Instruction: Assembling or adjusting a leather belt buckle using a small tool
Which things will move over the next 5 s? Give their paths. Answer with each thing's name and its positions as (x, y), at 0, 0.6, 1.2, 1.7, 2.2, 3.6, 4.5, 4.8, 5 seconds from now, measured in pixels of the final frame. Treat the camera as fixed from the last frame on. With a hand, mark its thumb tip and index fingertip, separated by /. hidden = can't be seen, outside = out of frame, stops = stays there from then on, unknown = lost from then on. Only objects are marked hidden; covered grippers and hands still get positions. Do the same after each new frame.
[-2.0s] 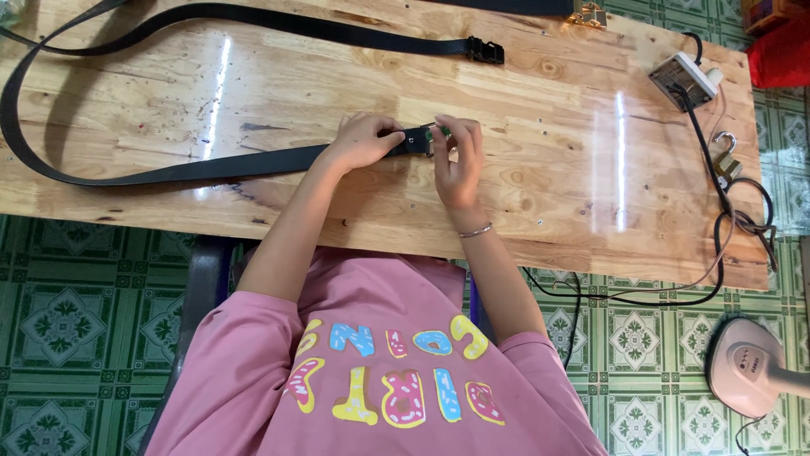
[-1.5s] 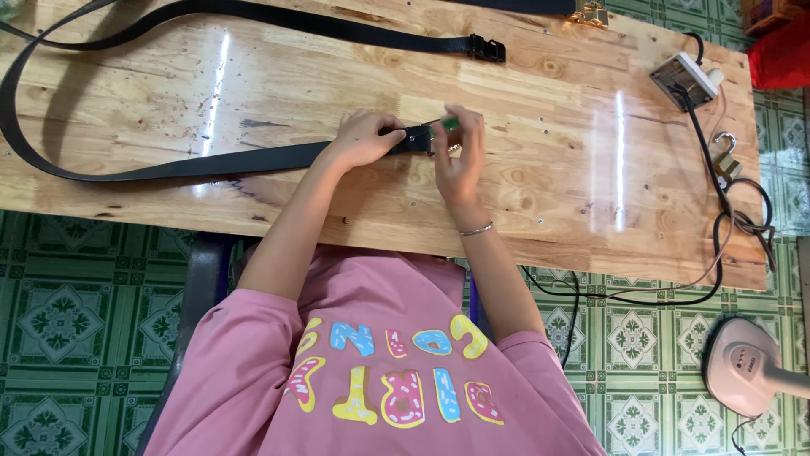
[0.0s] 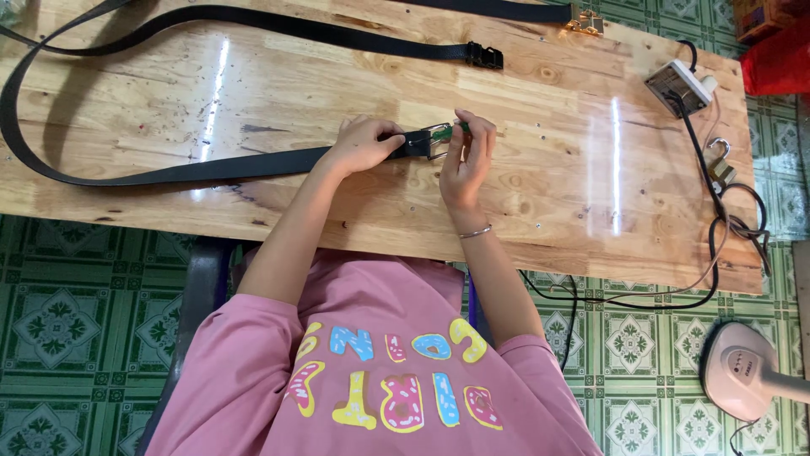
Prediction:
green-handled screwdriver: (451, 130) (426, 140) (434, 135) (435, 137) (492, 105) (507, 107) (504, 110) (501, 121) (494, 128)
black belt with black buckle: (215, 13) (215, 13) (215, 13) (215, 13) (215, 13) (237, 3) (248, 1) stops
left hand: (404, 137)/(404, 140) (406, 136)/(405, 142) (405, 136)/(404, 141) (406, 137)/(403, 139) (404, 142)/(405, 126) (399, 138)/(401, 132) (428, 145)/(428, 118) (454, 142)/(444, 103) (452, 142)/(445, 102)
right hand: (461, 127)/(462, 110) (430, 138)/(428, 125) (437, 136)/(438, 117) (427, 135)/(433, 121) (489, 109)/(490, 99) (523, 93)/(505, 102) (507, 94)/(506, 108) (496, 105)/(514, 114) (489, 114)/(494, 125)

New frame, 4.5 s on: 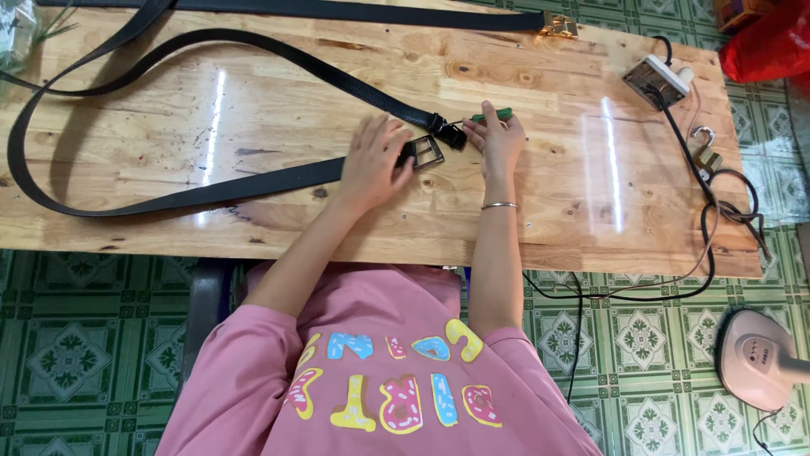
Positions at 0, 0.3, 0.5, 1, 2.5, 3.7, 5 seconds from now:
green-handled screwdriver: (485, 117) (483, 127) (476, 135) (488, 128) (473, 116) (491, 115) (441, 108)
left hand: (414, 155)/(412, 130) (439, 151)/(427, 114) stops
right hand: (485, 101)/(487, 114) (476, 113)/(495, 120) (470, 122)/(476, 132) (485, 114)/(486, 126) (472, 108)/(467, 110) (503, 107)/(494, 97) (434, 106)/(435, 99)

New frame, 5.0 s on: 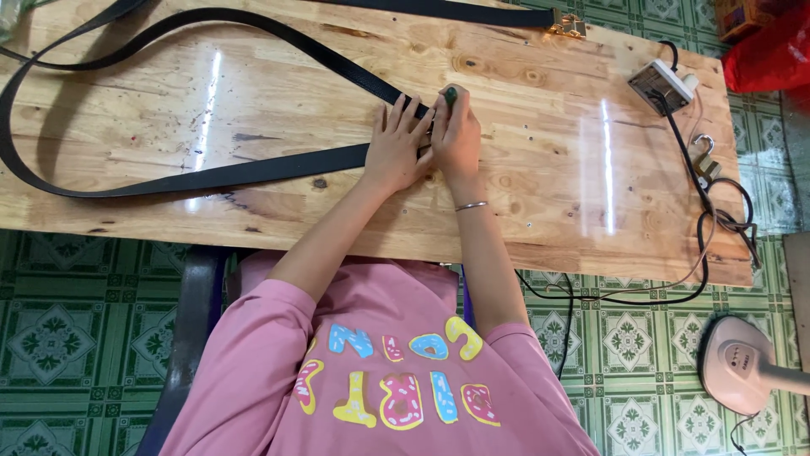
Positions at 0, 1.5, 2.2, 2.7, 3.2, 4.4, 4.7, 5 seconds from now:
green-handled screwdriver: (449, 101) (485, 116) (481, 116) (482, 114) (474, 106) hidden hidden hidden
black belt with black buckle: (229, 15) (230, 12) (232, 10) (230, 13) (229, 13) outside (203, 8) (202, 4)
left hand: (438, 146)/(434, 110) (439, 147)/(449, 120) (436, 147)/(447, 120) (435, 147)/(447, 120) (436, 150)/(449, 115) (433, 135)/(438, 99) (435, 146)/(445, 116) (433, 148)/(444, 117)
right hand: (443, 100)/(444, 92) (481, 108)/(493, 106) (474, 108)/(501, 99) (472, 105)/(497, 89) (464, 101)/(485, 84) (490, 188)/(474, 213) (479, 180)/(470, 201) (523, 197)/(516, 210)

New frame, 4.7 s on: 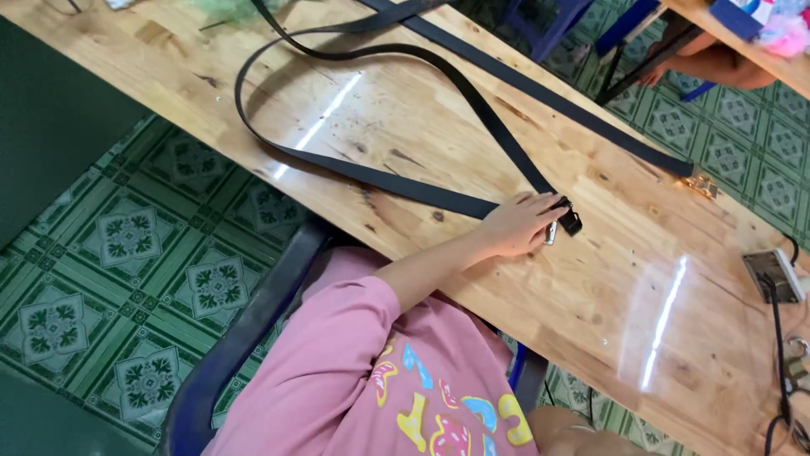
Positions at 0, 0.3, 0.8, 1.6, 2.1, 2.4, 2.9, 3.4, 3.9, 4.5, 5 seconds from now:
green-handled screwdriver: hidden hidden hidden (654, 226) (606, 227) (602, 229) (606, 212) (603, 213) (582, 188) (617, 215) (608, 211)
black belt with black buckle: (418, 52) (420, 49) (471, 93) (442, 63) (465, 82) (461, 77) (460, 78) (457, 77) (447, 69) stops
right hand: (646, 292)/(622, 304) (678, 323)/(660, 330) (641, 454)/(598, 446) (654, 214)/(639, 208) (631, 218)/(601, 218) (628, 217)/(593, 221) (607, 208)/(596, 205) (598, 208)/(590, 205) (575, 187)/(572, 188) (627, 212)/(608, 206) (615, 206)/(605, 202)

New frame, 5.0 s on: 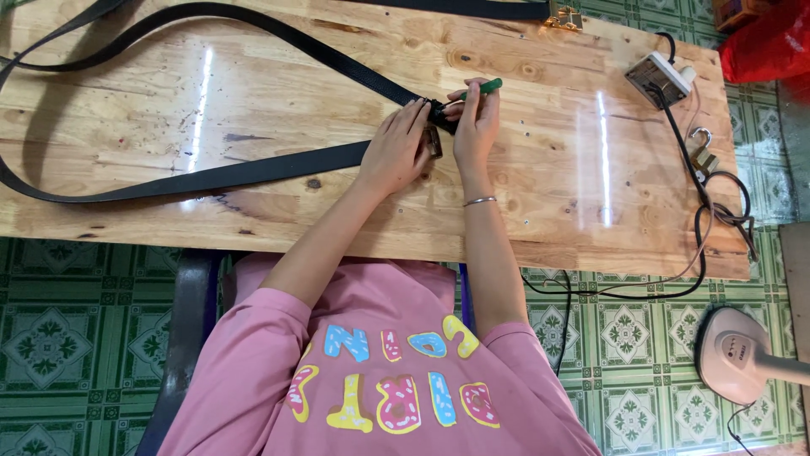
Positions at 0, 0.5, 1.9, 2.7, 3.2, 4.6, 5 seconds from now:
green-handled screwdriver: (475, 92) (474, 91) (470, 105) (469, 105) (480, 103) (508, 113) (508, 113)
left hand: (428, 143)/(428, 104) (429, 144)/(429, 105) (424, 139)/(418, 95) (421, 142)/(435, 100) (428, 134)/(447, 107) (446, 125)/(453, 108) (450, 126)/(452, 105)
right hand: (477, 85)/(468, 84) (471, 89)/(463, 87) (440, 121)/(461, 114) (439, 122)/(460, 114) (452, 121)/(466, 106) (499, 99)/(499, 102) (500, 99)/(501, 104)

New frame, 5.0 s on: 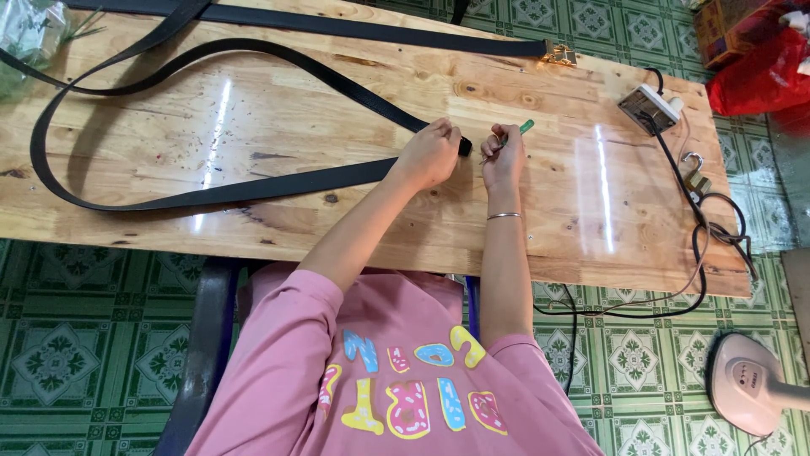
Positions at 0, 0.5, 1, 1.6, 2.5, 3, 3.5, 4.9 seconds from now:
green-handled screwdriver: (509, 138) (511, 139) (510, 140) (510, 137) (512, 139) (518, 135) (496, 125) (459, 31)
black belt with black buckle: (251, 44) (256, 45) (258, 45) (263, 54) (267, 52) (261, 51) (267, 52) (266, 38)
left hand: (456, 150)/(457, 130) (460, 152)/(458, 138) (446, 151)/(452, 119) (465, 164)/(460, 137) (457, 152)/(453, 149) (455, 160)/(457, 134) (454, 164)/(460, 139) (460, 155)/(460, 118)
right hand: (501, 126)/(501, 130) (501, 126)/(502, 129) (500, 127)/(504, 130) (498, 127)/(501, 130) (503, 124)/(505, 128) (529, 126)/(517, 129) (504, 116)/(494, 120) (460, 45)/(461, 28)

